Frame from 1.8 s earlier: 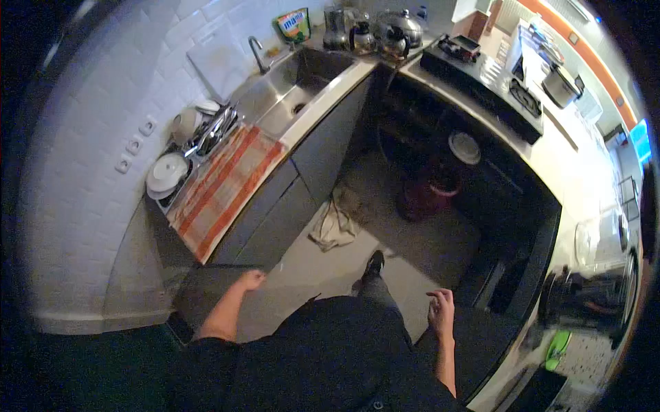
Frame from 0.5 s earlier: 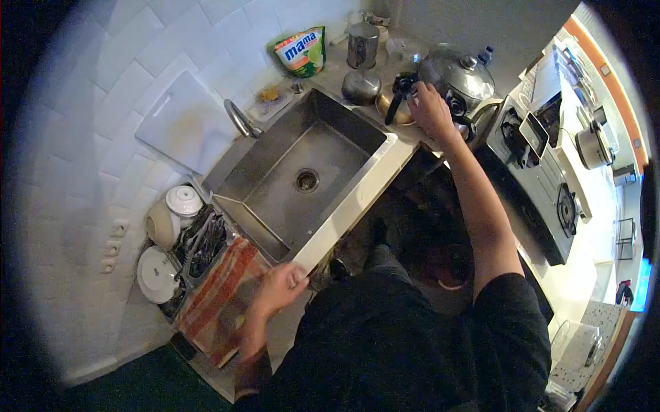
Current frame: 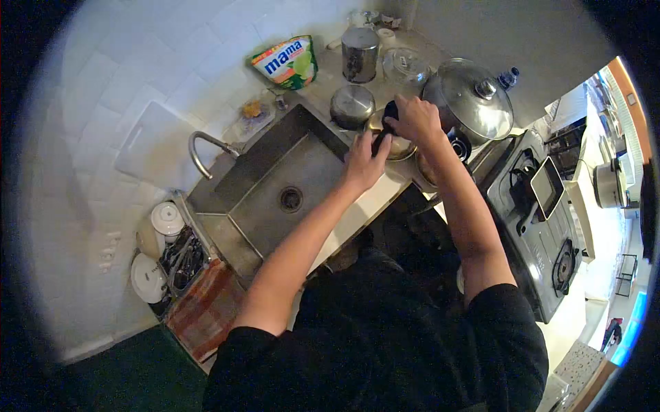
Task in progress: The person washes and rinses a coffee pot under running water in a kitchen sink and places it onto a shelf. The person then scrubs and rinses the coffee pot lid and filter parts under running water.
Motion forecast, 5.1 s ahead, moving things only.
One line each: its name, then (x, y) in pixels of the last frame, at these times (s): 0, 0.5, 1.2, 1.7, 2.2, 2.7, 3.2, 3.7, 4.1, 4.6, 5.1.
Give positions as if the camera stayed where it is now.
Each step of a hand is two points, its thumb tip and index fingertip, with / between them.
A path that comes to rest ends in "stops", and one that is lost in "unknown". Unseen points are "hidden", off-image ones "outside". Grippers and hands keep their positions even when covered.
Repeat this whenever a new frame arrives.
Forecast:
glass coffee pot with steel base and black handle: (393, 136) (394, 139) (310, 196) (284, 208) (298, 199) (263, 207) (272, 207) (273, 200) (253, 194) (271, 201) (259, 204)
black coffee pot lid: (395, 111) (399, 108) (365, 150) (317, 171) (321, 174) (325, 177) stops
left hand: (390, 140)/(377, 131) (386, 125)/(378, 132) (272, 189)/(272, 202) (246, 228)/(246, 239) (259, 231)/(266, 238) (240, 229)/(242, 218) (251, 238)/(256, 244) (240, 229)/(247, 228) (228, 213)/(236, 219) (226, 231)/(229, 223) (221, 219)/(239, 200)
right hand: (388, 122)/(400, 105) (396, 113)/(403, 92) (369, 151)/(376, 140) (314, 177)/(317, 163) (326, 185)/(326, 175) (339, 183)/(334, 175) (252, 149)/(256, 153) (234, 152)/(240, 149) (233, 197)/(228, 180) (259, 170)/(255, 179) (246, 173)/(243, 178)

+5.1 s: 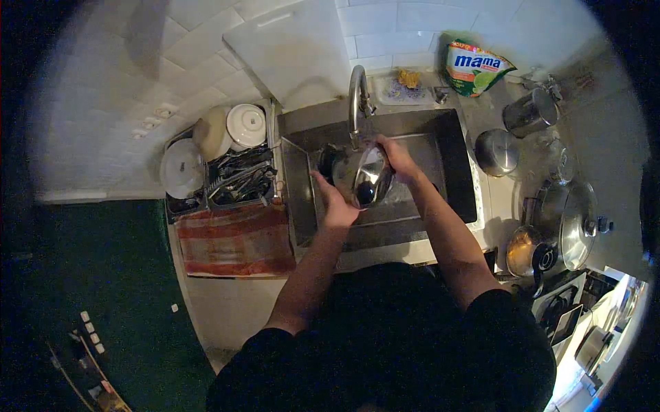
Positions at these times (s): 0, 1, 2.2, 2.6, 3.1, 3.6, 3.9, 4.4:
glass coffee pot with steel base and black handle: (360, 174) (354, 175) (362, 164) (349, 170) (349, 184) (350, 192) (341, 201) (336, 201)
yellow sponge: (408, 78) (408, 78) (408, 78) (408, 78) (408, 78) (408, 78) (400, 76) (380, 104)
left hand: (318, 169)/(347, 159) (345, 174)/(350, 168) (371, 171)/(358, 144) (337, 167)/(331, 157) (320, 183)/(347, 172) (316, 183)/(345, 184) (310, 200)/(330, 194) (304, 208)/(330, 193)
right hand: (376, 141)/(365, 142) (361, 154)/(363, 149) (353, 170)/(361, 166) (372, 150)/(368, 170) (374, 154)/(370, 177) (377, 111)/(382, 109) (404, 83)/(398, 72) (410, 78)/(406, 72)

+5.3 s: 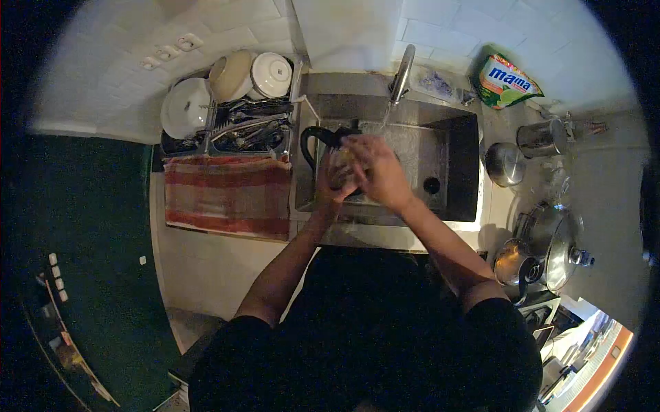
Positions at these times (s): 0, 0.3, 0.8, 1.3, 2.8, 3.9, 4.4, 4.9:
glass coffee pot with steel base and black handle: (349, 165) (346, 163) (354, 161) (357, 169) (359, 185) (345, 172) (340, 160) (333, 172)
yellow sponge: (349, 156) (356, 158) (367, 161) (379, 165) hidden hidden hidden hidden
left hand: (355, 184)/(334, 153) (354, 184)/(332, 148) (316, 152)/(357, 151) (330, 151)/(353, 158) (324, 164)/(351, 162) (319, 170)/(338, 157) (312, 159)/(332, 149) (315, 170)/(330, 152)
right hand: (356, 160)/(347, 143) (357, 154)/(351, 138) (375, 160)/(383, 136) (352, 190)/(365, 153) (393, 162)/(375, 156) (374, 156)/(372, 143) (335, 190)/(324, 159) (331, 188)/(322, 158)

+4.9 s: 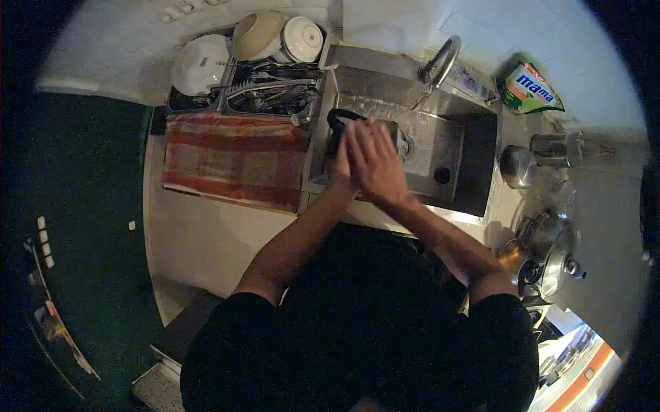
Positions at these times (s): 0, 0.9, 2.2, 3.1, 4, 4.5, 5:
glass coffee pot with steel base and black handle: (363, 144) (375, 152) (378, 166) (398, 127) (395, 121) (399, 137) (407, 135)
yellow sponge: hidden (410, 144) (459, 79) stops
left hand: (346, 140)/(361, 124) (347, 146)/(377, 141) (359, 141)/(373, 144) (375, 105)/(391, 115) (363, 110)/(389, 108) (393, 110)/(401, 128) (415, 120)/(400, 115)
right hand: (358, 161)/(354, 128) (406, 156)/(399, 158) (473, 76)/(476, 78) (415, 98)/(407, 101) (423, 108)/(412, 109) (417, 118)/(408, 114) (420, 122)/(420, 123)

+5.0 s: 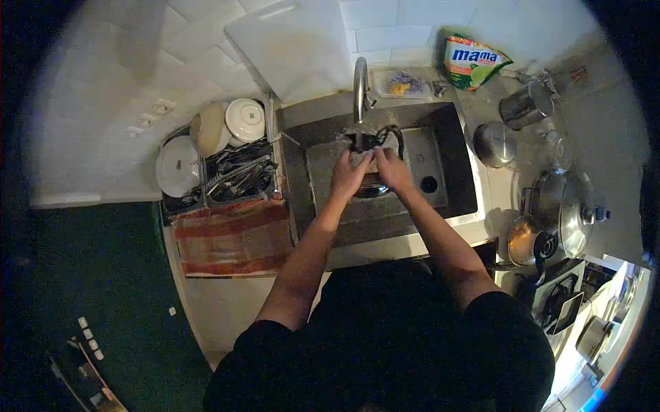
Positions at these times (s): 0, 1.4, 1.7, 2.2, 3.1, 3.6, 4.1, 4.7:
glass coffee pot with steel base and black handle: (369, 168) (366, 161) (364, 163) (366, 167) (370, 156) (365, 160) (347, 159) (349, 174)
left hand: (368, 152)/(356, 151) (359, 157)/(345, 144) (336, 144)/(347, 151) (367, 164)/(356, 149) (370, 154)/(350, 138) (340, 139)/(363, 144) (363, 172)/(318, 153) (364, 192)/(325, 157)
right hand: (376, 151)/(381, 149) (376, 148)/(385, 153) (382, 155)/(384, 153) (382, 150)/(373, 152) (405, 152)/(376, 143) (380, 147)/(379, 144) (370, 162)/(370, 163) (346, 163)/(347, 148)

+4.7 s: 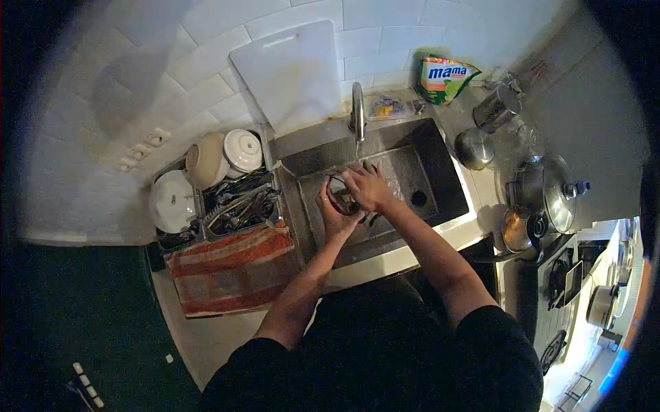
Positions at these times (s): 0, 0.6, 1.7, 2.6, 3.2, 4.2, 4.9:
glass coffee pot with steel base and black handle: (351, 193) (354, 193) (358, 198) (344, 181) (372, 188) (356, 197) (330, 202)
left hand: (368, 207)/(327, 179) (363, 209)/(331, 178) (344, 174)/(363, 181) (338, 184)/(324, 169) (357, 168)/(359, 166) (330, 182)/(359, 186) (314, 196)/(329, 197)
right hand: (347, 183)/(345, 169) (370, 165)/(370, 180) (364, 177)/(372, 174) (349, 154)/(360, 160) (400, 178)/(386, 177) (374, 168)/(386, 158) (350, 180)/(342, 160)

